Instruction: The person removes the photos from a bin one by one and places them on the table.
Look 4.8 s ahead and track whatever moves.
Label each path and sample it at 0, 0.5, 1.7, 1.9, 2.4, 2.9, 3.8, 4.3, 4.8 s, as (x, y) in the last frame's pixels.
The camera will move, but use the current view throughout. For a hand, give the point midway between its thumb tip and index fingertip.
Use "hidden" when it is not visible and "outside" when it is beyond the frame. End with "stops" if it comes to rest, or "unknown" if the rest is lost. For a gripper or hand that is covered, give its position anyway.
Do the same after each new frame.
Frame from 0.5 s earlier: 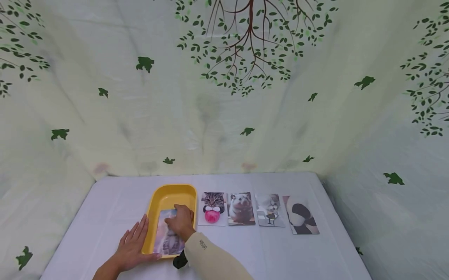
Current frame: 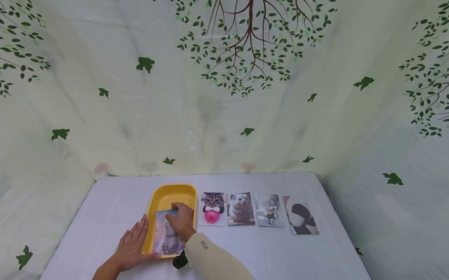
pastel kitten photo: (170, 233) (168, 230) (180, 217) (187, 216) (215, 228) (214, 252) (207, 257) stops
right hand: (162, 209) (161, 213) (184, 193) (192, 192) (216, 204) (211, 226) (204, 228) (194, 214) (167, 211)

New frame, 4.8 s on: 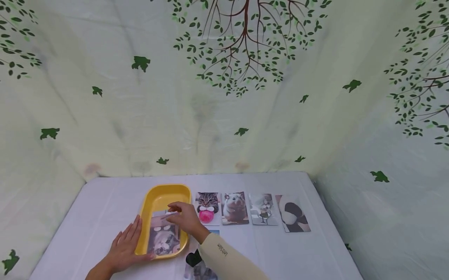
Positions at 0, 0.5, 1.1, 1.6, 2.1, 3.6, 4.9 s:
brownish gray cat photo: (164, 233) (164, 232) (163, 233) (160, 236) (162, 234) (215, 227) (238, 254)
right hand: (162, 211) (157, 214) (159, 218) (154, 217) (149, 218) (211, 206) (230, 231)

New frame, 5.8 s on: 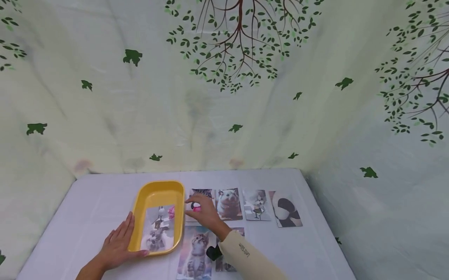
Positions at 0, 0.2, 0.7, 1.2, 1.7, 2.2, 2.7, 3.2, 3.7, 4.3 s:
pale photo of kitten and cartoon figure: (158, 229) (158, 229) (158, 229) (156, 230) (154, 231) (151, 228) (151, 227) (162, 217) (185, 215) (235, 228)
right hand: (179, 206) (165, 204) (152, 203) (151, 207) (150, 210) (147, 211) (148, 205) (165, 195) (188, 192) (233, 204)

